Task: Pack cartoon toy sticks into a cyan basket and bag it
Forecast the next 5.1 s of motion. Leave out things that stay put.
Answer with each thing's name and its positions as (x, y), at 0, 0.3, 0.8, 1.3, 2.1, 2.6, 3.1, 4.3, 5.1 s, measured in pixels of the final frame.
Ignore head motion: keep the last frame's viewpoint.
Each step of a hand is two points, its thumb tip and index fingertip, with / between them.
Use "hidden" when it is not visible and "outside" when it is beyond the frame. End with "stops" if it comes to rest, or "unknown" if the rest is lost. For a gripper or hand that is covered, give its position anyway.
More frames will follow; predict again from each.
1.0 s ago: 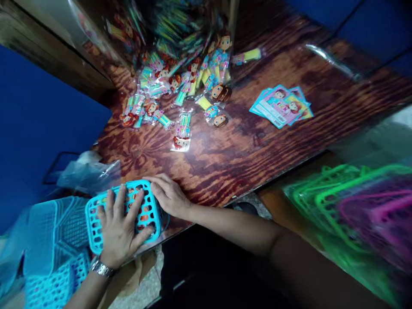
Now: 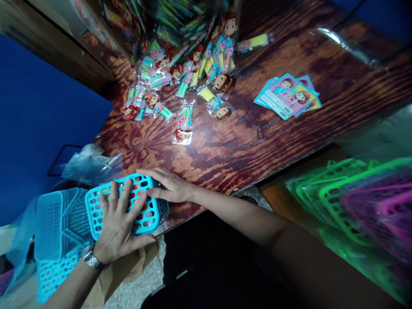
cyan lidded basket of toy sticks: (125, 209) (122, 212) (117, 212) (107, 215) (112, 215) (113, 219) (117, 216) (117, 214) (96, 216)
left hand: (155, 231)/(145, 193) (154, 228)/(148, 199) (151, 227)/(147, 204) (152, 220)/(126, 194) (88, 216)/(87, 197) (88, 222)/(90, 203) (87, 225)/(92, 202) (93, 215)/(83, 201) (129, 216)/(108, 198)
right hand: (146, 193)/(135, 172) (144, 196)/(137, 173) (144, 200)/(136, 173) (126, 192)/(131, 168) (130, 194)/(119, 173) (122, 213)/(113, 196) (140, 233)/(114, 234) (141, 225)/(116, 234) (102, 212)/(95, 198)

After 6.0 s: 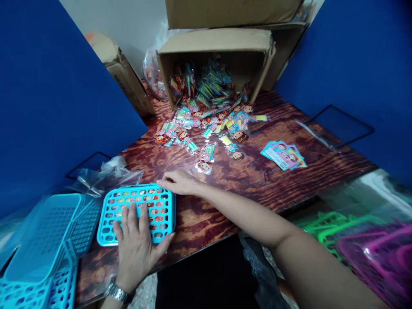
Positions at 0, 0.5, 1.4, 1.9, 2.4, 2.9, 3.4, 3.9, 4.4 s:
left hand: (169, 230)/(145, 204) (172, 231)/(147, 203) (137, 207)/(136, 189) (149, 203)/(134, 187) (154, 207)/(142, 187) (154, 210)/(150, 190) (151, 208)/(151, 190) stops
right hand: (159, 183)/(165, 185) (161, 186)/(161, 189) (167, 210)/(166, 197) (155, 235)/(166, 211) (146, 246)/(159, 218) (175, 206)/(173, 196) (172, 196)/(167, 191) (174, 208)/(163, 197) (173, 209)/(164, 198)

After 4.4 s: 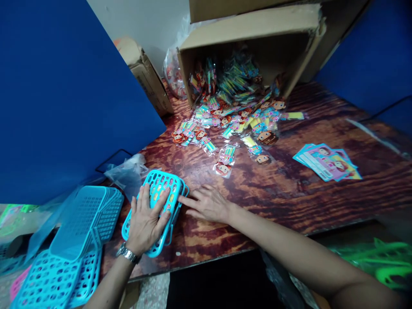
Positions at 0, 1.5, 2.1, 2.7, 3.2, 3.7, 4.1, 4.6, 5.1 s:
cyan lidded basket of toy sticks: (154, 212) (153, 213) (154, 214) (153, 213) (155, 213) (154, 212) (156, 211) (154, 212) (152, 223)
left hand: (165, 209)/(167, 191) (169, 211)/(174, 195) (176, 223)/(174, 196) (175, 220)/(177, 196) (176, 219)/(179, 196) (176, 220)/(178, 196) (177, 221)/(178, 196) (173, 215)/(170, 192) (170, 234)/(177, 209)
right hand: (188, 213)/(179, 200) (187, 199)/(182, 197) (173, 204)/(176, 170) (181, 204)/(174, 178) (181, 209)/(174, 178) (175, 210)/(173, 177) (176, 207)/(168, 183) (175, 206)/(167, 187) (178, 228)/(183, 190)

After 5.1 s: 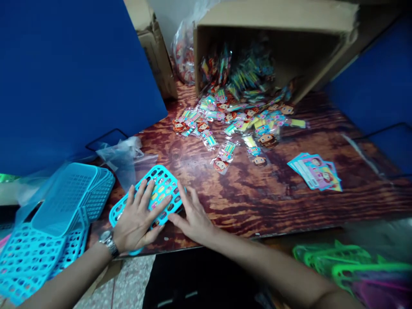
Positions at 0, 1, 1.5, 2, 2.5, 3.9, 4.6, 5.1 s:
cyan lidded basket of toy sticks: (146, 209) (144, 209) (144, 211) (140, 215) (114, 229) (133, 240) (137, 244) (137, 244)
clear plastic bag: (131, 170) (131, 170) (131, 170) (131, 170) (131, 170) (131, 170) (128, 188) (91, 217)
left hand: (162, 220)/(172, 198) (162, 227)/(173, 204) (160, 227)/(172, 204) (161, 229)/(168, 200) (125, 222)/(107, 205) (128, 232)/(141, 234) (98, 191)/(107, 189) (15, 207)/(42, 197)
right hand: (171, 215)/(181, 180) (132, 165)/(134, 135) (162, 148)/(161, 137) (174, 187)/(168, 174) (108, 215)/(102, 177) (148, 219)/(143, 211) (141, 201)/(135, 194) (123, 182)/(110, 180)

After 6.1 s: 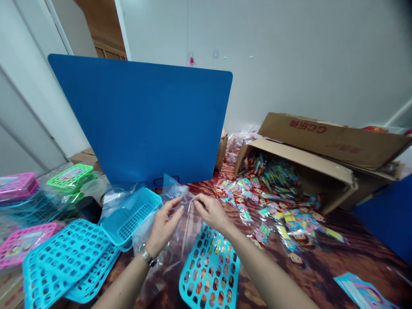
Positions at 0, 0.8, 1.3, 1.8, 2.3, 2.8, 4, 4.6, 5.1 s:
clear plastic bag: (171, 245) (183, 235) (175, 220) (187, 231) (177, 242) (182, 215) (186, 221) (185, 200) (192, 217)
left hand: (184, 209)/(182, 200) (183, 213)/(179, 212) (157, 200)/(155, 197) (174, 240)/(185, 238) (162, 228)/(163, 195) (170, 230)/(186, 207) (163, 216)/(179, 193) (173, 225)/(202, 213) (169, 235)/(195, 220)
right hand: (194, 201)/(192, 205) (204, 189)/(206, 196) (199, 213)/(190, 215) (199, 194)/(196, 185) (192, 211)/(185, 206) (200, 199)/(200, 182) (203, 216)/(191, 207) (215, 200)/(203, 183) (217, 215)/(201, 196)

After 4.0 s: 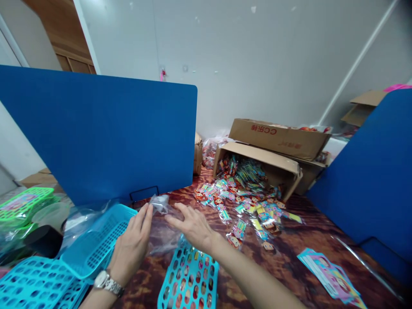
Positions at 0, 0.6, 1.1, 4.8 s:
clear plastic bag: (162, 232) (161, 209) (168, 226) (204, 216)
left hand: (136, 232)/(151, 204) (147, 239)/(176, 220) (145, 250)/(170, 229) (189, 246)/(191, 224)
right hand: (179, 223)/(167, 216) (190, 205)/(177, 190) (193, 219)/(177, 203) unknown

